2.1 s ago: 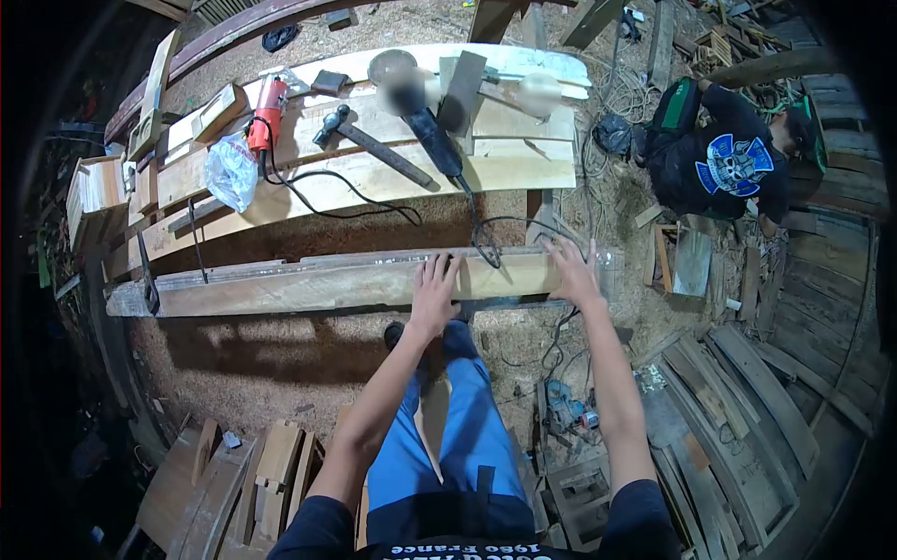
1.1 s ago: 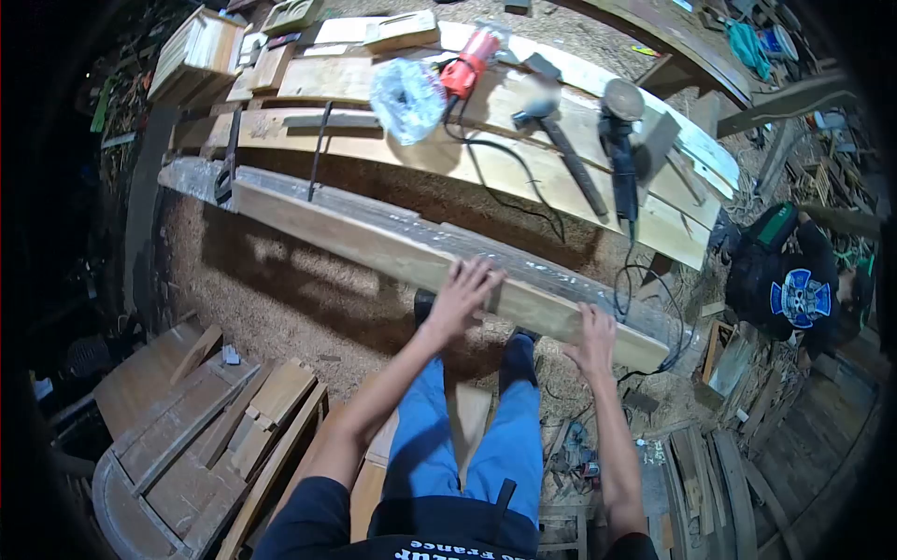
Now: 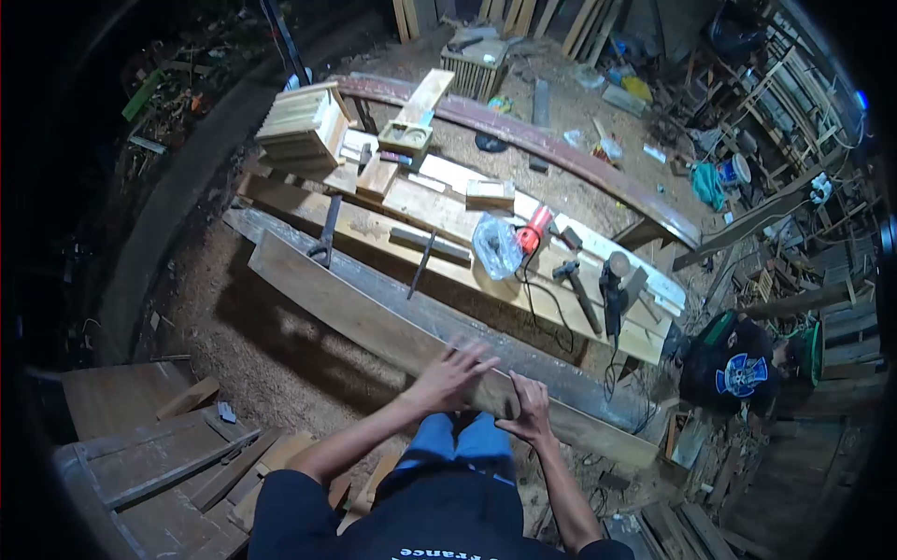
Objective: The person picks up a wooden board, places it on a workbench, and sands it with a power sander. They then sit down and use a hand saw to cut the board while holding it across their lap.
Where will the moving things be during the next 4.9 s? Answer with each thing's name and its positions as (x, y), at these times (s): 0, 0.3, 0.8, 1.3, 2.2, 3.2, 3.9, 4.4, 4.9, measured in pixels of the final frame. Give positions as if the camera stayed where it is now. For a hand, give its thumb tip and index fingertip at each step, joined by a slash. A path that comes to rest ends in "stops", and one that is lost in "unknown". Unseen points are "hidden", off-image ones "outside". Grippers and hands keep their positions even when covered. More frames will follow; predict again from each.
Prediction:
long wooden board: (442, 364) (463, 383) (317, 326) (184, 246) (185, 153) (263, 46) outside outside outside
left hand: (462, 382)/(491, 353) (416, 376)/(439, 352) (287, 343)/(283, 309) (169, 262)/(168, 239) (179, 152)/(187, 142) (263, 41)/(271, 36) outside outside outside
right hand: (496, 419)/(510, 368) (515, 432)/(504, 380) (364, 366)/(337, 327) (206, 279)/(198, 250) (186, 165)/(189, 151) (258, 53)/(263, 44) outside outside outside

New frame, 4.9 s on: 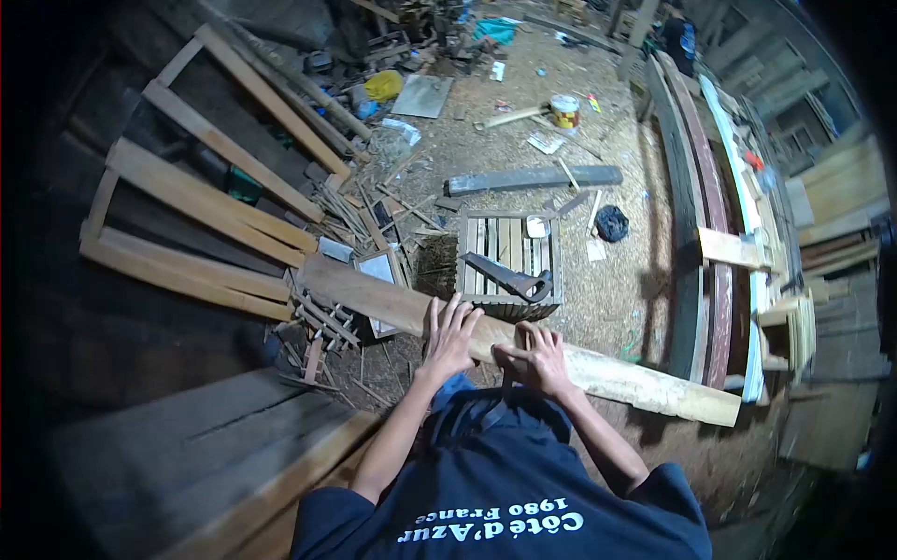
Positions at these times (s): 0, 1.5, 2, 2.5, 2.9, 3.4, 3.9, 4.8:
long wooden board: (498, 340) (492, 246) (484, 226) (485, 256) (488, 254) (489, 261) (485, 247) (473, 251)
left hand: (471, 351)/(479, 307) (472, 252)/(506, 222) (466, 224)/(502, 210) (470, 247)/(500, 242) (471, 245)/(502, 240) (468, 245)/(498, 234) (471, 241)/(496, 233) (462, 245)/(483, 235)
right hand: (507, 361)/(496, 342) (487, 278)/(499, 246) (465, 246)/(484, 227) (472, 264)/(487, 251) (474, 263)/(491, 248) (477, 261)/(484, 251) (476, 257)/(485, 245) (489, 262)/(499, 251)

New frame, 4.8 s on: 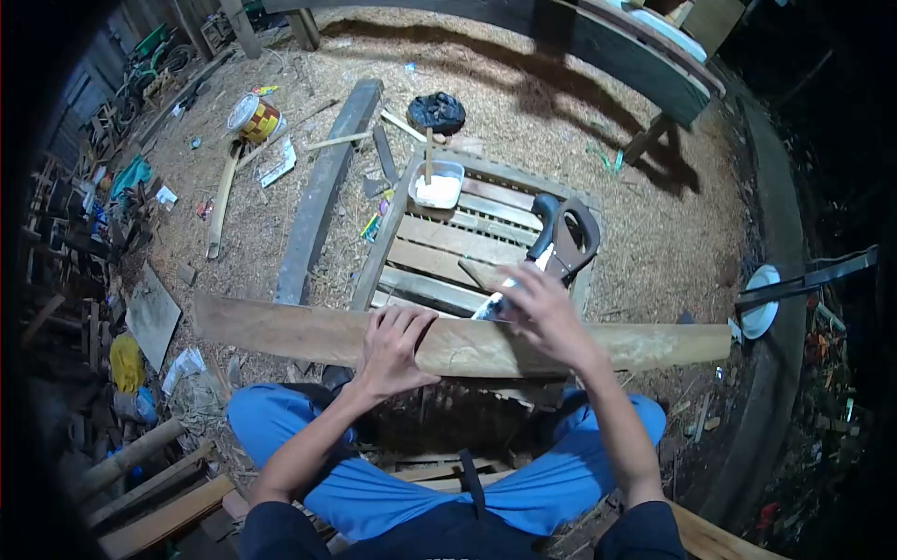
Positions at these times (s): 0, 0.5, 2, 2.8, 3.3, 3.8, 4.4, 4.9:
long wooden board: (462, 347) (473, 357) (449, 350) (458, 340) (448, 334) (456, 333) (492, 342) (523, 346)
hand saw with brown handle: (549, 263) (547, 267) (484, 263) (507, 248) (500, 249) (516, 262) stops
left hand: (435, 370)/(432, 308) (422, 379)/(426, 320) (434, 374)/(431, 310) (422, 359)/(423, 302) (422, 355)/(428, 295) (426, 356)/(426, 294) (429, 358)/(429, 297) (481, 366)/(481, 308)
right hand: (508, 317)/(493, 283) (522, 320)/(492, 281) (496, 279)/(498, 235) (515, 273)/(511, 231) (507, 281)/(507, 228) (486, 367)/(474, 306) (559, 383)/(552, 340) (594, 385)/(588, 333)

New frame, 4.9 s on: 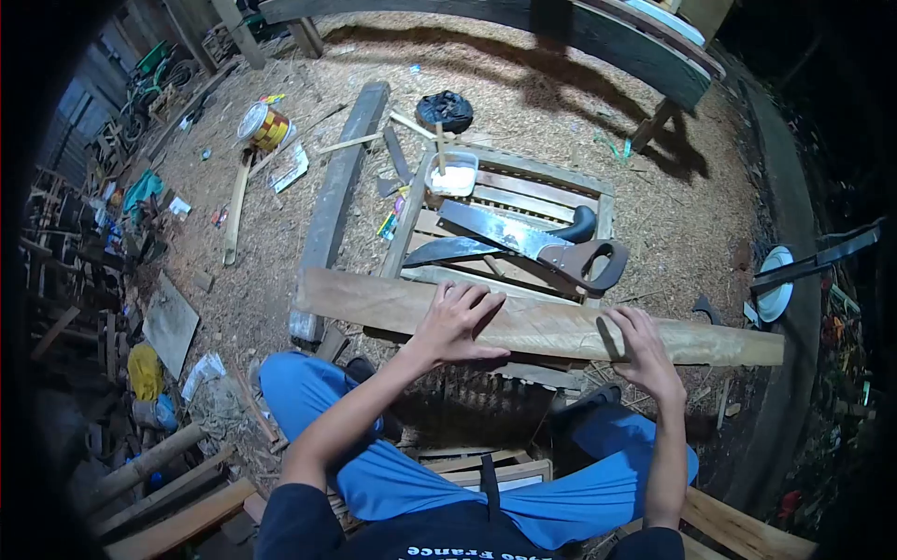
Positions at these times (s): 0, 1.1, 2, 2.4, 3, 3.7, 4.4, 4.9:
long wooden board: (544, 328) (533, 314) (595, 235) (590, 247) (600, 234) (624, 223) (597, 221) (589, 214)
hand saw with brown handle: (533, 244) (533, 244) (533, 244) (533, 244) (533, 244) (519, 269) (495, 316) (494, 310)
left hand: (503, 349)/(501, 291) (463, 330)/(461, 260) (536, 266)/(566, 223) (485, 317)/(488, 288) (499, 312)/(506, 286) (534, 290)/(539, 256) (490, 341)/(503, 330) (493, 331)/(500, 322)
right hand: (615, 365)/(607, 312) (536, 348)/(538, 300) (608, 300)/(621, 249) (599, 310)/(618, 259) (602, 285)/(624, 244) (617, 261)/(640, 226) (600, 266)/(617, 233) (535, 357)/(544, 326)

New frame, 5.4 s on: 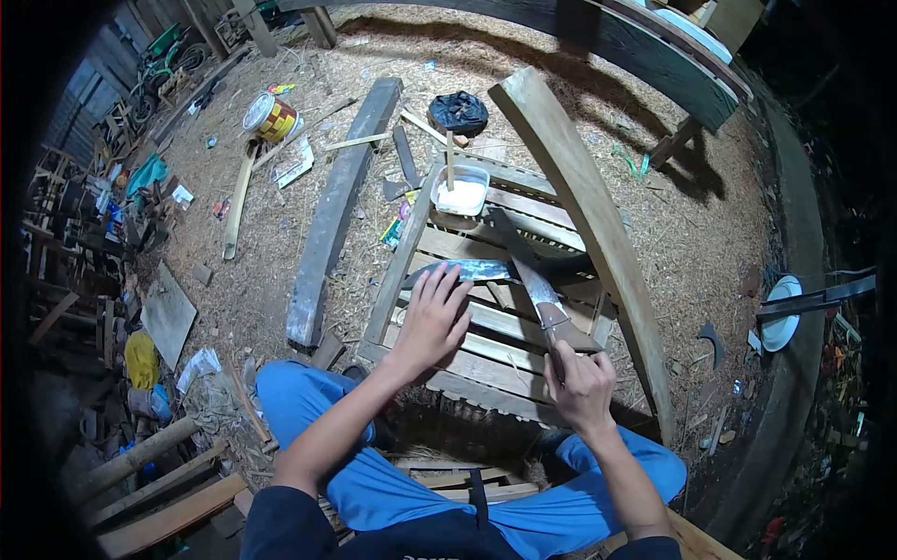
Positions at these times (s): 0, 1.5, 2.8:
hand saw with brown handle: (547, 308) (531, 320) (531, 320)
left hand: (468, 312)/(468, 281) (258, 434)/(251, 415) (280, 467)/(271, 461)
right hand: (549, 355)/(557, 339) (423, 435)/(424, 413) (289, 443)/(283, 428)

